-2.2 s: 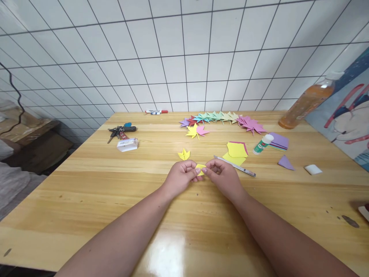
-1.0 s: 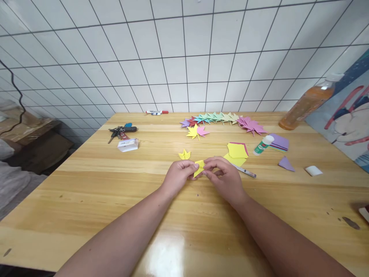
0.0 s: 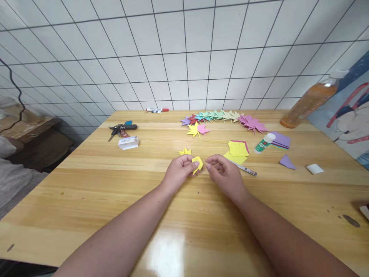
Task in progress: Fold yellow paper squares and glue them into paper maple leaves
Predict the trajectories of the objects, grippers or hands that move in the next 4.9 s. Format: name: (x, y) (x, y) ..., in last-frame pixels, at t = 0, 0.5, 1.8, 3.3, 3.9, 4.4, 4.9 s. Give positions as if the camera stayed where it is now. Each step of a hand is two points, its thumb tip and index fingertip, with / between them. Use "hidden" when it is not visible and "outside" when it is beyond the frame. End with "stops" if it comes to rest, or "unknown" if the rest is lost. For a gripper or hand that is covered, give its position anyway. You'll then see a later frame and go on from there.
folded yellow paper leaf segment: (198, 163) (200, 170) (203, 171) (200, 162) (201, 163) (201, 166) (211, 162)
left hand: (202, 163)/(199, 164) (203, 165)/(201, 159) (204, 167)/(199, 167) (205, 169)/(202, 164) (209, 168)/(206, 168) (208, 169)/(203, 172) (191, 165)/(194, 159)
right hand: (208, 166)/(205, 167) (203, 172)/(205, 175) (206, 167)/(206, 169) (209, 168)/(205, 165) (207, 165)/(209, 161) (205, 167)/(206, 168) (215, 160)/(217, 161)

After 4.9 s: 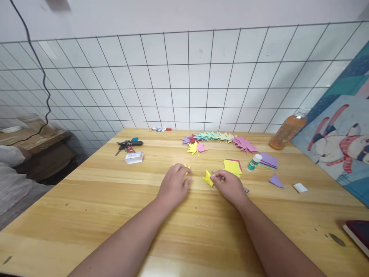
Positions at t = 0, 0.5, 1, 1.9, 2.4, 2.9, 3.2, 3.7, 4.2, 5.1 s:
folded yellow paper leaf segment: (188, 168) (184, 170) (199, 194) (196, 188) (197, 188) (197, 191) (196, 190) (199, 192) stops
green and white glue stick: (254, 162) (254, 162) (230, 171) (210, 192) (218, 182) (210, 191) (210, 194) (238, 169) (257, 160) (254, 163)
left hand: (190, 180)/(193, 174) (186, 181)/(188, 173) (203, 215)/(202, 198) (208, 227)/(205, 201) (202, 213)/(202, 202) (194, 217)/(200, 208) (192, 224)/(200, 206) (195, 223)/(201, 206) (200, 215)/(203, 204) (200, 214)/(200, 201)
right hand: (212, 176)/(213, 177) (247, 165)/(267, 157) (228, 168)/(228, 166) (203, 190)/(206, 192) (212, 180)/(214, 183) (203, 189)/(206, 191) (202, 194)/(205, 196) (240, 167)/(239, 166) (250, 164)/(252, 160) (215, 178)/(211, 174)

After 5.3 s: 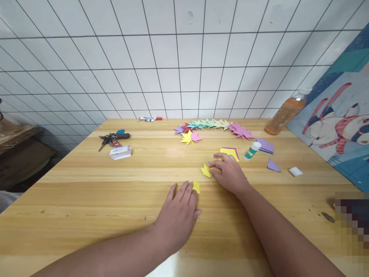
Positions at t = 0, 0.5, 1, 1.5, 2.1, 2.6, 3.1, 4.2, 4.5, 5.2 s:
folded yellow paper leaf segment: (206, 171) (202, 181) (198, 187) (197, 186) (198, 187) (198, 187) (198, 187) (197, 181) (196, 180) (192, 175)
folded yellow paper leaf segment: (196, 187) (196, 185) (193, 186) (191, 185) (192, 186) (192, 185) (192, 185) (190, 182) (189, 180) (192, 185)
left hand: (200, 207)/(196, 192) (203, 212)/(197, 193) (201, 214)/(197, 193) (203, 213)/(198, 190) (202, 213)/(200, 190) (202, 214)/(200, 191) (203, 214)/(200, 190) (190, 185)/(191, 176) (194, 186)/(184, 164) (190, 179)/(188, 183)
right hand: (212, 169)/(210, 167) (206, 180)/(207, 181) (204, 184)/(201, 184) (206, 186)/(203, 188) (201, 182)/(201, 184) (200, 181)/(201, 184) (199, 181)/(200, 183) (204, 178)/(199, 176) (201, 183)/(201, 179) (196, 184)/(196, 179)

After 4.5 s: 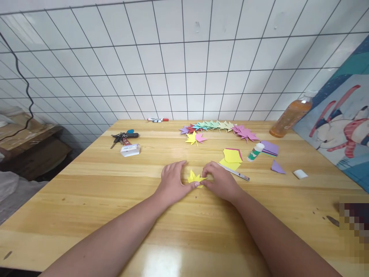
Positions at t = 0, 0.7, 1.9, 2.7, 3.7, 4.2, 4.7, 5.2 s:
folded yellow paper leaf segment: (199, 178) (195, 173) (192, 176) (196, 171) (201, 174) (202, 175) (202, 186) (202, 185)
green and white glue stick: (255, 152) (255, 152) (255, 152) (255, 152) (255, 152) (255, 152) (257, 151) (216, 169)
left hand: (197, 184)/(188, 162) (194, 177)/(192, 180) (194, 177)/(193, 179) (193, 177)/(192, 181) (184, 169)/(183, 165) (195, 189)/(200, 178) (194, 185)/(199, 178) (192, 186)/(196, 184)
right hand: (204, 181)/(204, 177) (199, 181)/(200, 177) (198, 178)/(195, 181) (200, 175)/(199, 173) (212, 168)/(209, 156) (233, 157)/(229, 150) (247, 155)/(262, 145) (213, 168)/(214, 166)

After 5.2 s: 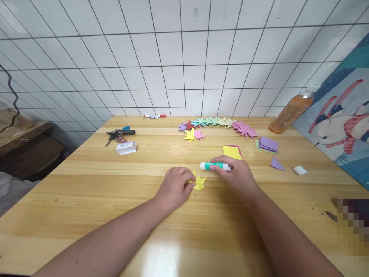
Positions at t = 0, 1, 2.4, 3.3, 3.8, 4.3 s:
folded yellow paper leaf segment: (201, 183) (199, 185) (200, 183) (188, 168) (180, 159) (177, 160)
folded yellow paper leaf segment: (195, 182) (194, 179) (194, 176) (182, 167) (175, 160) (171, 164)
green and white glue stick: (216, 166) (202, 169) (237, 143) (262, 146) stops
left hand: (191, 183)/(195, 182) (192, 184)/(190, 183) (190, 185)/(202, 182) (185, 185)/(189, 176) (185, 176)/(183, 166) (198, 190)/(202, 193)
right hand: (213, 166)/(214, 163) (196, 170)/(199, 171) (238, 145)/(232, 142) (256, 151)/(272, 139) (231, 157)/(227, 152) (233, 153)/(231, 153)

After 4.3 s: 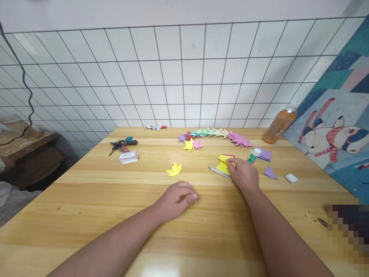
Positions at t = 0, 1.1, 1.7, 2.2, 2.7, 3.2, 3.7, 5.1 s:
yellow paper square: (226, 160) (192, 180) (191, 181) (191, 182) (192, 182) (193, 182) (193, 177) (198, 172)
left hand: (197, 196)/(200, 200) (192, 179)/(195, 189) (195, 184)/(193, 193) (194, 184)/(192, 195) (194, 184)/(192, 195) (196, 187)/(193, 197) (192, 182)/(192, 190) (193, 181)/(193, 187)
right hand: (230, 162)/(227, 162) (196, 181)/(197, 182) (194, 181)/(194, 182) (195, 181)/(194, 182) (196, 181)/(195, 182) (196, 181)/(196, 182) (192, 183)/(193, 183) (200, 175)/(206, 181)

